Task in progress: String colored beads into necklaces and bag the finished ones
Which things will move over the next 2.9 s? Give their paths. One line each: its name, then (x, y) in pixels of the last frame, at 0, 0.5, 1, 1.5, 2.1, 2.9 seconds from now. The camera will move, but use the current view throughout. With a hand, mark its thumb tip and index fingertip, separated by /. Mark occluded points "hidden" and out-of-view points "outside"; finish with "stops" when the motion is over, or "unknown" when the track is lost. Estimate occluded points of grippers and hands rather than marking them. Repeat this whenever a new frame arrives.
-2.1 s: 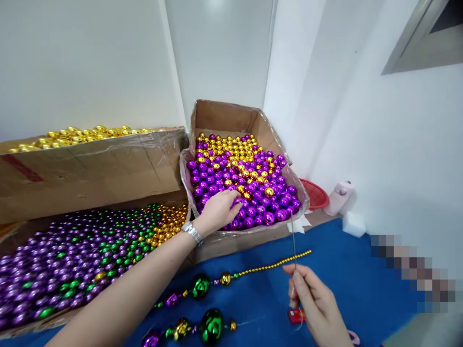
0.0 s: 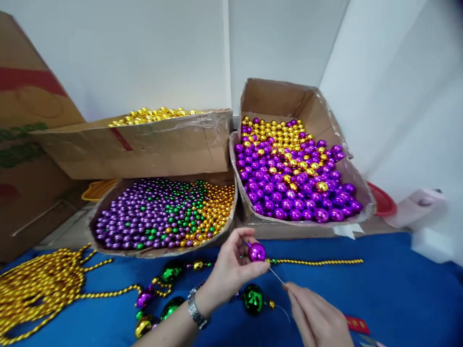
long threaded needle: (273, 273) (262, 254) (260, 255) (260, 255) (254, 256) (249, 255)
large purple bead: (257, 254) (275, 272) (273, 271) (272, 270) (266, 270) (263, 272)
left hand: (270, 267)/(255, 236) (209, 213)/(213, 211) (210, 220)/(214, 220) (226, 214)/(229, 213) (211, 227)/(216, 223) (221, 217)/(226, 213)
right hand: (293, 304)/(282, 287) (288, 299)/(281, 283) (287, 292)/(278, 283) (285, 291)/(277, 285) (280, 292)/(273, 283) (278, 292)/(268, 284)

